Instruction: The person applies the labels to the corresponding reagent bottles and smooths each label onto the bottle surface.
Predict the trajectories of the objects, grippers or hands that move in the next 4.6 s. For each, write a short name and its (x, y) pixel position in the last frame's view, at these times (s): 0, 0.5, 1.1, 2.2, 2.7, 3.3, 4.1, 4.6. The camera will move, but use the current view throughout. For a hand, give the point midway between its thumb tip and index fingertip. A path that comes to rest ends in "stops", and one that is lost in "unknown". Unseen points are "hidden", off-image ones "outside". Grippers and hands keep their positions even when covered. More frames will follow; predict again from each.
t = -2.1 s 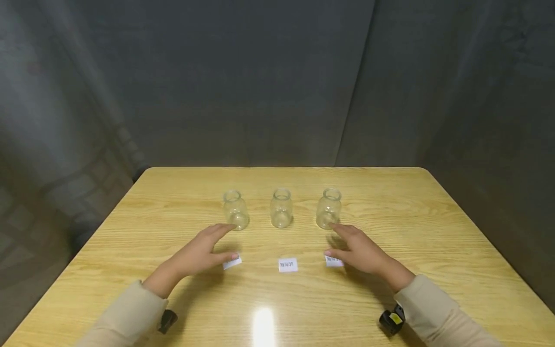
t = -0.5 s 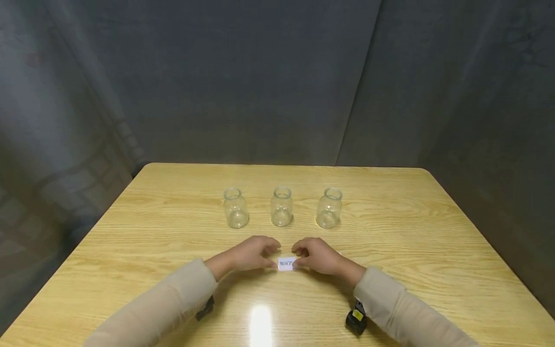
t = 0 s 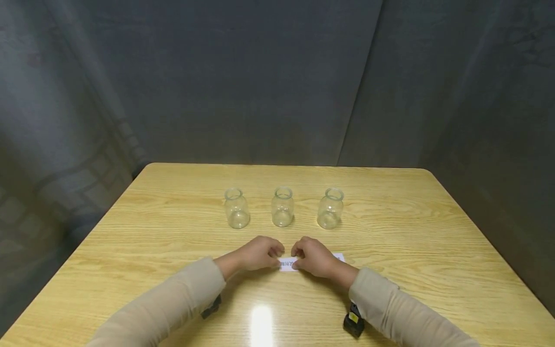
white label with handwriting: (288, 264) (288, 265) (290, 258) (295, 233) (294, 233) (295, 235) (296, 246) (297, 249)
left hand: (285, 260) (287, 264) (288, 258) (291, 239) (290, 238) (291, 237) (289, 245) (290, 249)
right hand: (295, 264) (296, 266) (297, 259) (299, 239) (300, 236) (301, 240) (300, 243) (300, 246)

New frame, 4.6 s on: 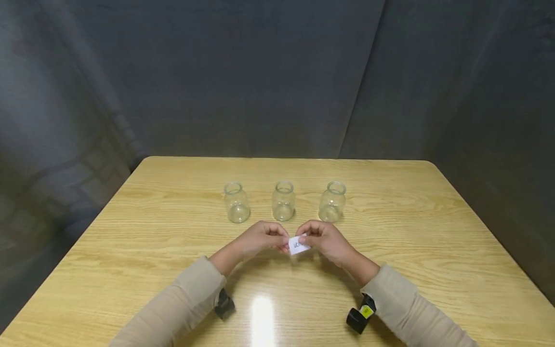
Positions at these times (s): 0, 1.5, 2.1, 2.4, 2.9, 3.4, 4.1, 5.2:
white label with handwriting: (298, 244) (291, 243) (293, 241) (293, 240) (292, 246) (295, 242) (297, 236) (291, 234)
blank label backing paper: hidden hidden hidden (287, 240) (284, 243) (283, 242) (285, 255) (288, 257)
left hand: (291, 244) (293, 242) (293, 241) (287, 238) (283, 241) (280, 240) (283, 251) (287, 235)

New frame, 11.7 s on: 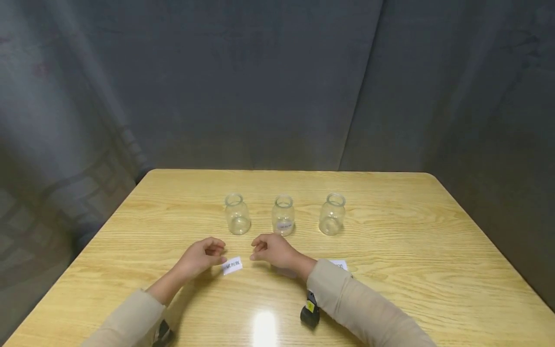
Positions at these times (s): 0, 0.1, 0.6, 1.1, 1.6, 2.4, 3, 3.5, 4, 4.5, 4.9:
white label with handwriting: (232, 266) (232, 266) (232, 266) (231, 265) (232, 264) (242, 255) (254, 244) (262, 243) (262, 246) stops

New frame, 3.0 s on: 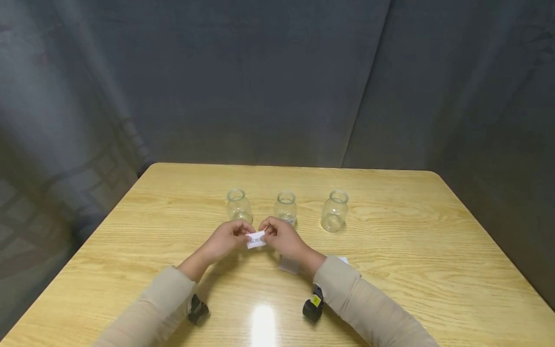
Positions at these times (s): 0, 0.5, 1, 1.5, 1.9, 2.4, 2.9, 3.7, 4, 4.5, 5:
white label with handwriting: (256, 239) (264, 238) (264, 242) (265, 244) (265, 244) (261, 240) (261, 242) (263, 242) (261, 247) stops
blank label backing paper: hidden hidden hidden hidden hidden hidden hidden (257, 243) (254, 248) (250, 250) (247, 253)
left hand: (254, 239) (258, 235) (256, 240) (256, 243) (257, 245) (256, 241) (262, 242) (257, 242) (253, 245) (247, 247) (244, 251)
right hand: (263, 237) (268, 235) (268, 237) (269, 239) (268, 239) (272, 236) (262, 244) (264, 243) (263, 247) (263, 251) (266, 246)

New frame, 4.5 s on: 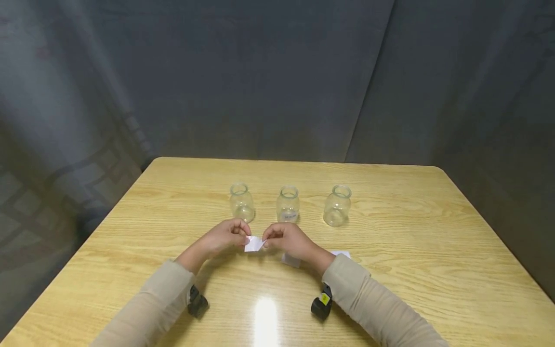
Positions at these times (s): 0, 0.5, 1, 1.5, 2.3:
white label with handwriting: (264, 245) (265, 242) (263, 239) (261, 234) (252, 227)
blank label backing paper: (253, 244) (250, 247) (250, 249) (247, 244) (237, 260)
left hand: (250, 241) (247, 245) (248, 244) (245, 235) (247, 229)
right hand: (266, 245) (269, 240) (267, 235) (264, 230) (258, 225)

